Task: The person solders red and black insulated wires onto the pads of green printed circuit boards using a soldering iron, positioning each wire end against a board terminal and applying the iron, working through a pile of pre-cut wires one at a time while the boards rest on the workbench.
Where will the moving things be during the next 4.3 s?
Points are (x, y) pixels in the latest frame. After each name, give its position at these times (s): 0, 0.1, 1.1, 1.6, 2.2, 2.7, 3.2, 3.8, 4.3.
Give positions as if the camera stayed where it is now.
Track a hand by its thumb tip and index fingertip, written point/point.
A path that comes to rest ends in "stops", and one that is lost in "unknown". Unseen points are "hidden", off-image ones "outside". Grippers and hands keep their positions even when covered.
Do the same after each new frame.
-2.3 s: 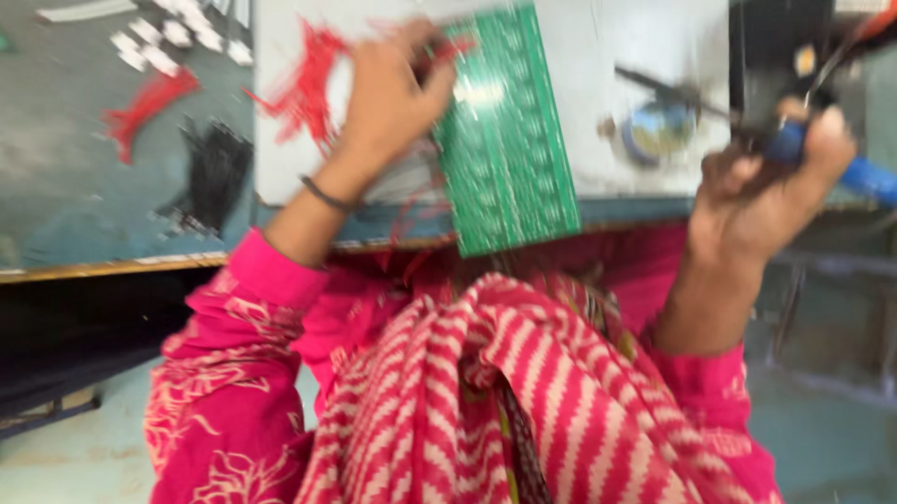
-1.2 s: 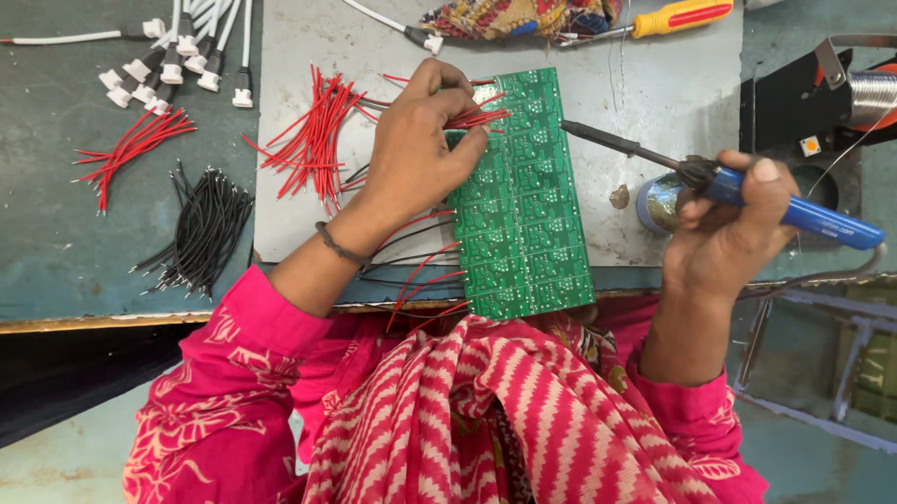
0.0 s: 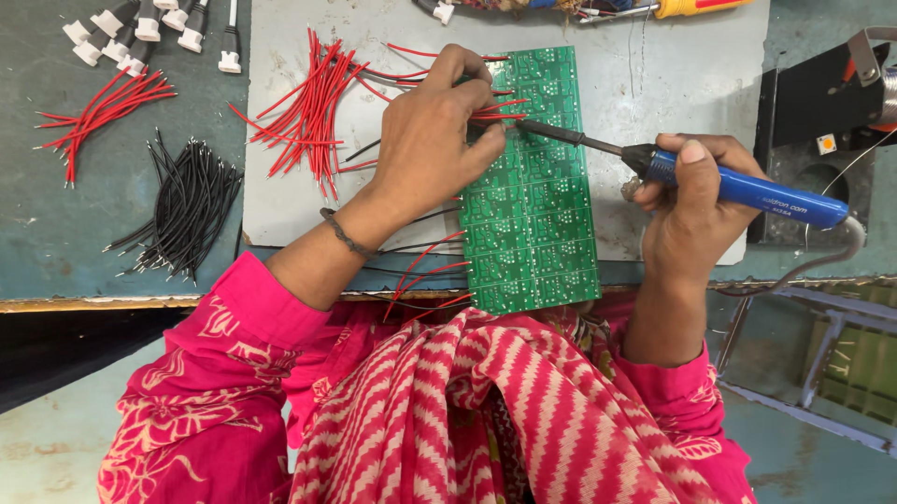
blue soldering iron: (687, 171) (687, 171) (683, 173) (694, 169) (700, 165) (686, 165) (719, 156) (689, 152) (691, 150)
right hand: (701, 148)/(683, 151) (696, 146)/(680, 152) (679, 143)/(660, 151) (703, 139)/(683, 153) (714, 138)/(690, 153) (694, 135)/(667, 148) (735, 127)/(722, 133) (705, 125)/(685, 128) (700, 122)/(675, 132)

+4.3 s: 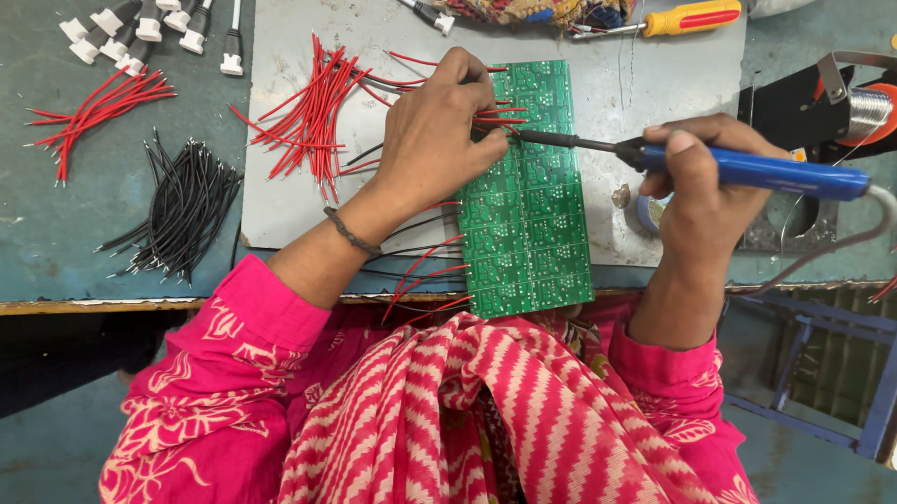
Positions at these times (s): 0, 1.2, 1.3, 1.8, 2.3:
blue soldering iron: (680, 160) (699, 175) (709, 176) (737, 215) (793, 275)
small bunch of red wires: (495, 116) (493, 115) (494, 115) (483, 113) (426, 99)
left hand: (497, 135)/(482, 114) (497, 134)/(483, 113) (497, 134)/(483, 113) (490, 135)/(470, 115) (444, 118)/(436, 114)
right hand: (689, 133)/(664, 142) (710, 149)/(687, 154) (722, 154)/(697, 161) (755, 203)/(754, 193) (811, 273)/(795, 253)

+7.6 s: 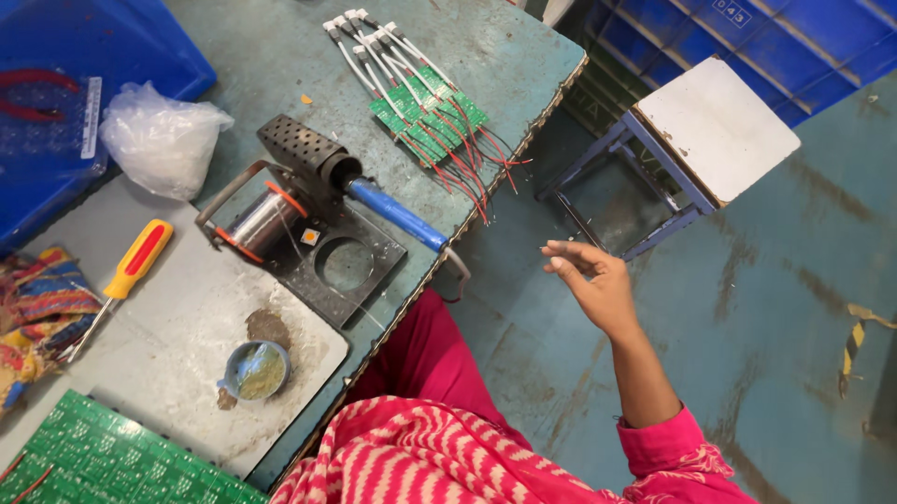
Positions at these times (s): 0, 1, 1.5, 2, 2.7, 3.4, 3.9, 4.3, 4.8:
blue soldering iron: (371, 197) (440, 155) hidden hidden (278, 337) (262, 380) (257, 376) (259, 367) (256, 367)
small bunch of red wires: hidden outside outside (35, 502) (46, 496) (51, 492) (47, 495) stops
left hand: (30, 459)/(26, 473) outside outside outside (65, 503)/(42, 503) (68, 500)/(41, 499) (62, 503)/(38, 500) (63, 503)/outside outside
right hand: (557, 261)/(554, 242) (413, 174)/(429, 144) unknown

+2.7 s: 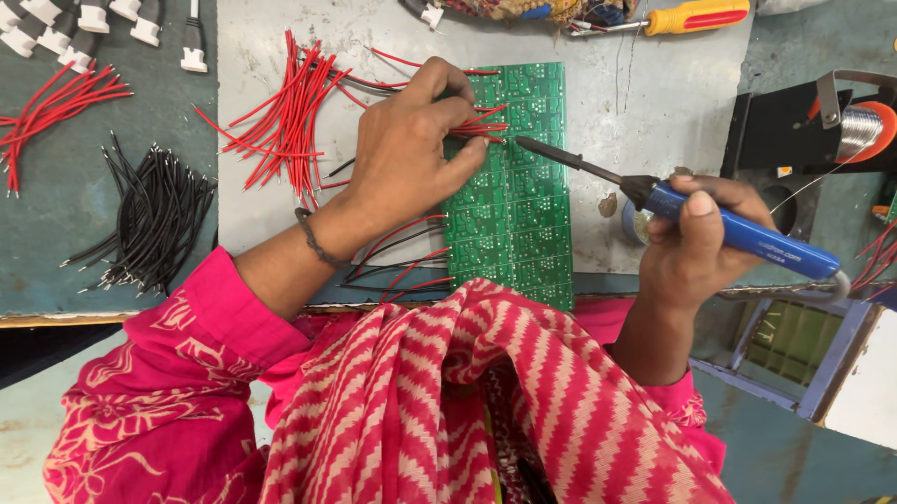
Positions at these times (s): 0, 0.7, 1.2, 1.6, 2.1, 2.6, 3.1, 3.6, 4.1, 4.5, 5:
blue soldering iron: (673, 204) (641, 223) (645, 217) (662, 216) (659, 213) (741, 214) (766, 263) (699, 323) (808, 357) (782, 321) (721, 264)
small bunch of red wires: (476, 123) (479, 124) (477, 123) (478, 123) (478, 127) (481, 126) (472, 125) (456, 124) (463, 125) (465, 125) (478, 120)
left hand: (480, 146)/(465, 123) (481, 144)/(466, 119) (478, 143)/(466, 117) (479, 143)/(462, 124) (478, 145)/(466, 133) (480, 146)/(467, 125) (477, 146)/(463, 123) (461, 141)/(444, 127) (468, 143)/(451, 131) (472, 144)/(456, 127) (482, 143)/(467, 122)
right hand: (704, 200)/(699, 195) (645, 216)/(646, 206) (656, 214)/(653, 202) (674, 210)/(670, 200) (675, 212)/(671, 202) (791, 211)/(761, 203) (818, 278)/(793, 259) (689, 328)/(719, 325) (843, 393)/(838, 352) (821, 335)/(804, 314) (768, 279)/(762, 258)

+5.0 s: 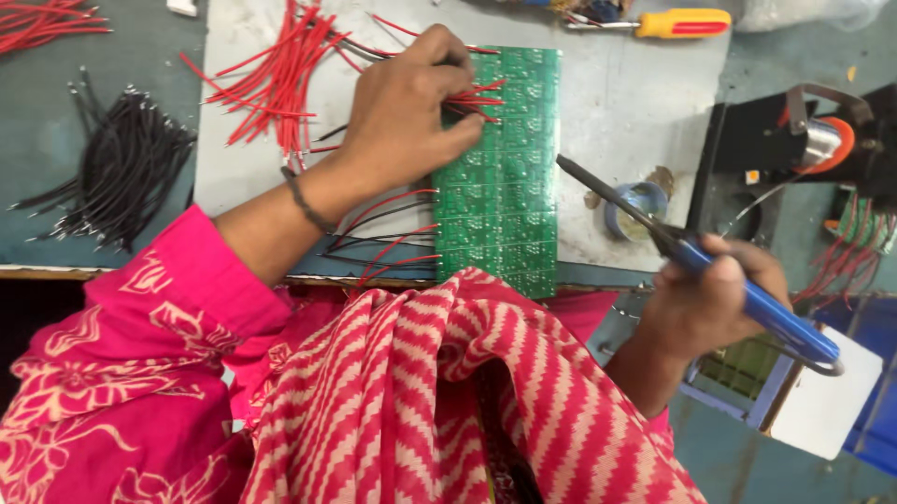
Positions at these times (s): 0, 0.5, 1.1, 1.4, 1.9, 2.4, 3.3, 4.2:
blue soldering iron: (694, 260) (642, 196) (651, 182) (659, 180) (632, 189) (674, 185) (629, 212) (640, 217)
right hand: (740, 270)/(734, 253) (670, 189)/(663, 181) (675, 162)/(667, 164) (682, 164)/(673, 168) (646, 167)/(640, 169) (711, 173)/(695, 172) (652, 205)/(643, 199) (668, 213)/(658, 205)

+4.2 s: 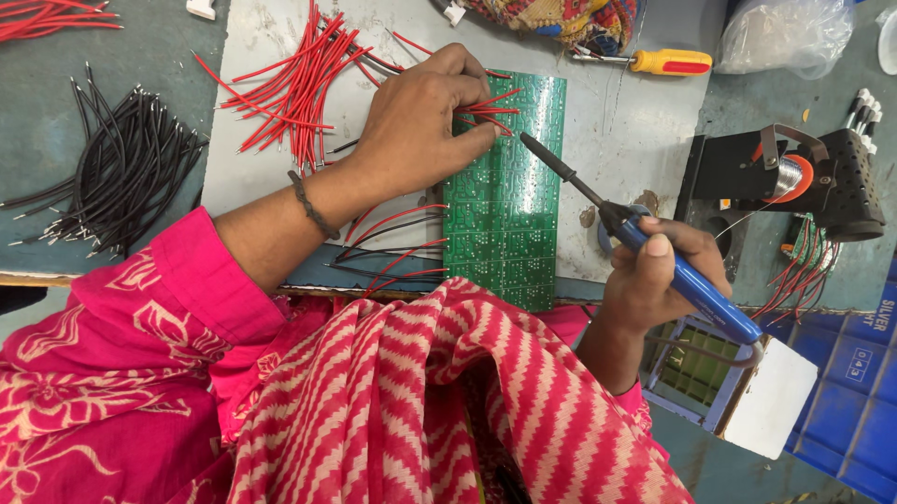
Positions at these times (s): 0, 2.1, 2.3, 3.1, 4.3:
blue soldering iron: (638, 239) (656, 349) (677, 365) (736, 383) (678, 217)
small bunch of red wires: (486, 111) (399, 70) (400, 90) (402, 180) (378, 226)
left hand: (489, 136)/(479, 116) (436, 16)/(448, 19) (427, 6)/(432, 11) (422, 184)/(401, 189) (383, 224)/(368, 220)
right hand: (665, 238)/(652, 228) (637, 337)/(663, 335) (656, 354)/(682, 352) (737, 419)/(757, 389) (685, 214)/(691, 201)

